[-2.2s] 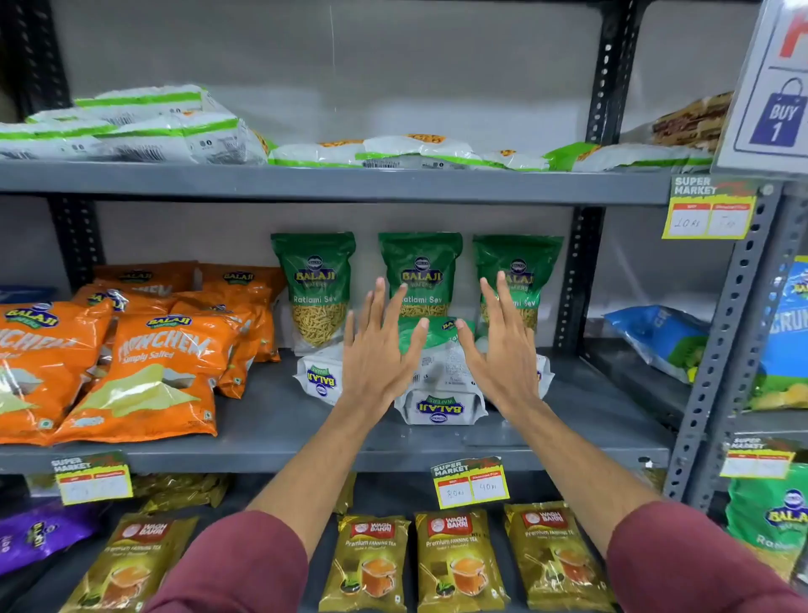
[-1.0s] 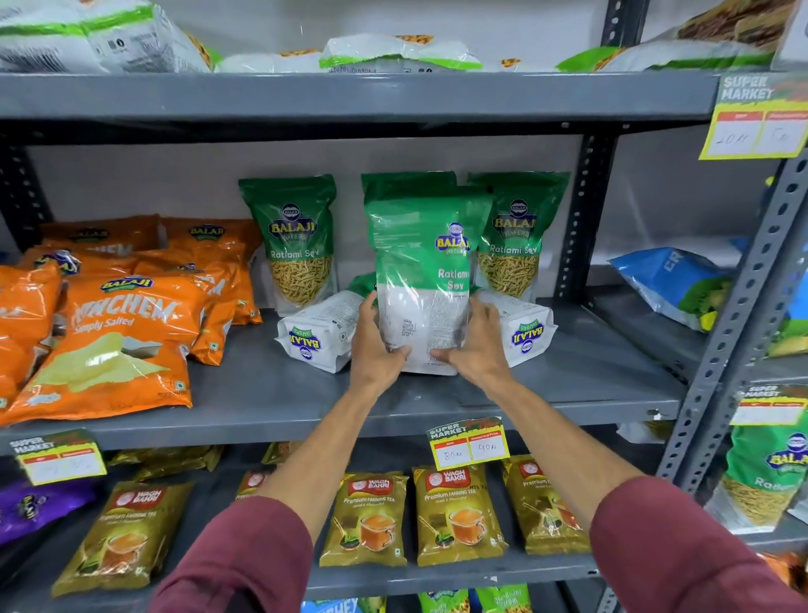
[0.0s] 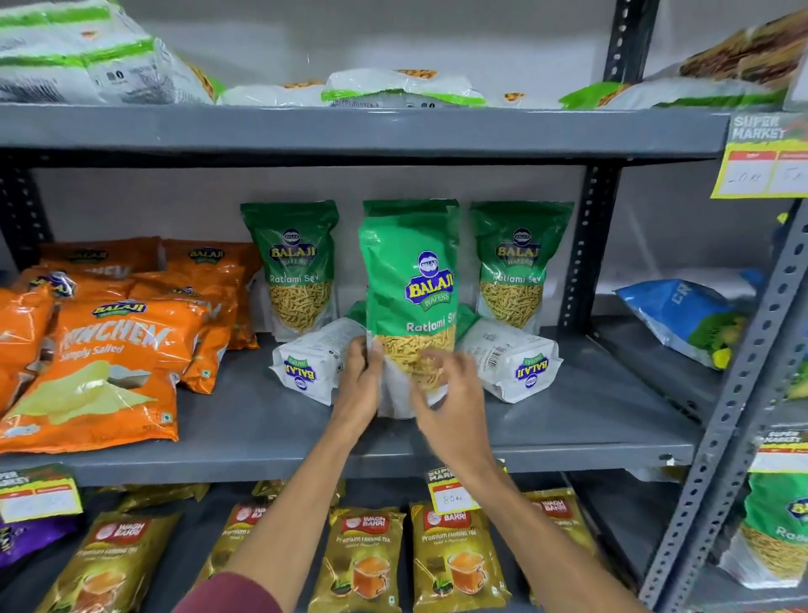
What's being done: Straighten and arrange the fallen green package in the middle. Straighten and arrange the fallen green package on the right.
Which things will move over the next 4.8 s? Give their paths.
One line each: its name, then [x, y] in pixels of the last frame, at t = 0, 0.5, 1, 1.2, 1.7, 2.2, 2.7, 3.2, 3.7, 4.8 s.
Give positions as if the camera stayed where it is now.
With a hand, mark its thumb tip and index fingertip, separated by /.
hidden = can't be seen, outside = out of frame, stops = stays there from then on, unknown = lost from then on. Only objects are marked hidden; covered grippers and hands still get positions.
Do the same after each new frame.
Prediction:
green Balaji Ratlami Sev pouch: [500, 351] [500, 351] [500, 351] [500, 351] [500, 351] [521, 350] [533, 347] [538, 324] [548, 308] [538, 293]
left hand: [377, 344]/[382, 345] [364, 330]/[377, 338] [367, 335]/[384, 346] [367, 342]/[386, 351] [430, 366]/[434, 346] [499, 346]/[483, 376] [517, 366]/[500, 361] [523, 383]/[502, 355] [511, 381]/[500, 348] [498, 344]/[486, 339]
right hand: [415, 383]/[424, 352] [441, 365]/[442, 351] [447, 384]/[453, 373] [451, 393]/[457, 380] [523, 338]/[524, 326] [527, 330]/[522, 351] [543, 350]/[535, 346] [558, 369]/[559, 346] [546, 382]/[565, 346] [526, 402]/[505, 362]

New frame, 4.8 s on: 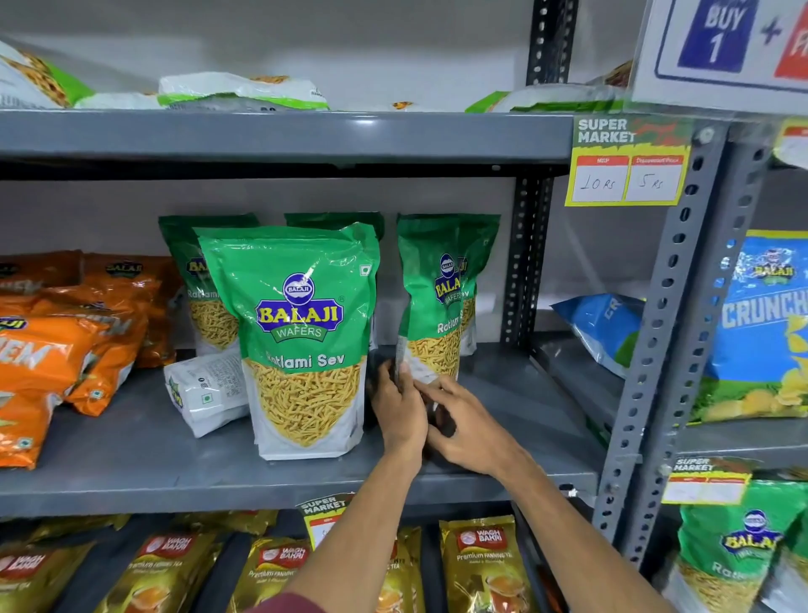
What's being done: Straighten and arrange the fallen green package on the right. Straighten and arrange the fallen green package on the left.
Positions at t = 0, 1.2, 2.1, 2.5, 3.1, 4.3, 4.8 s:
green Balaji Ratlami Sev pouch: [432, 310] [460, 322] [471, 332] stops
green Balaji Ratlami Sev pouch: [216, 388] [216, 388] [216, 388] [216, 388] [225, 375] [193, 316] [140, 314]
left hand: [399, 363]/[394, 358] [404, 385]/[403, 363] [426, 437]/[426, 400] [220, 390]/[245, 375] [207, 350]/[210, 359] [164, 380]/[143, 341] [131, 345]/[128, 346]
right hand: [422, 427]/[404, 383] [486, 374]/[484, 375] [490, 414]/[523, 382] [251, 424]/[248, 384] [198, 372]/[259, 365] [173, 408]/[229, 349] [92, 456]/[106, 420]

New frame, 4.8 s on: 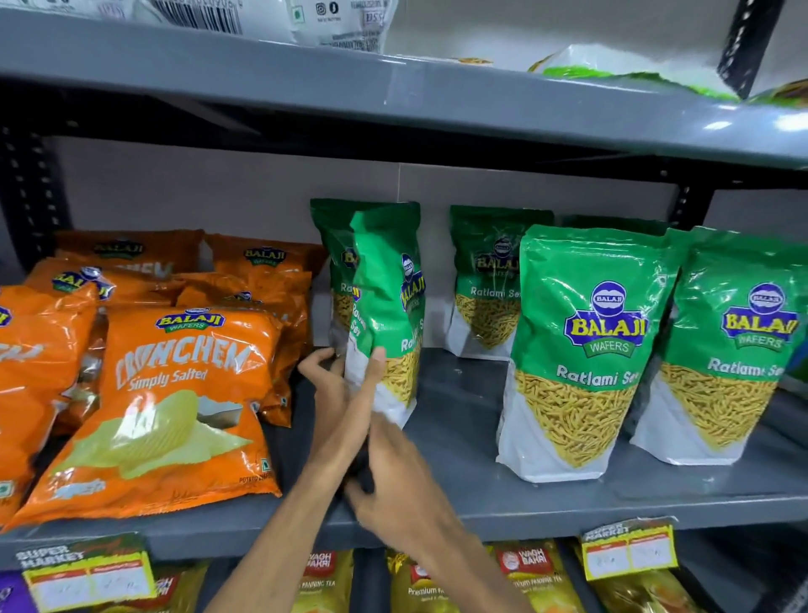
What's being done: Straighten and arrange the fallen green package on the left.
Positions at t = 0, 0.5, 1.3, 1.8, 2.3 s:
green Balaji Ratlami Sev pouch: [385, 316] [377, 311] [394, 330] [420, 344] [421, 344]
left hand: [389, 352]/[347, 350] [323, 350]/[327, 342] [340, 381]/[357, 374] [352, 413]/[335, 394] [581, 424]/[510, 392]
right hand: [347, 479]/[349, 437] [409, 365]/[424, 356] [436, 396]/[444, 377] [466, 446]/[465, 392] [616, 419]/[606, 405]

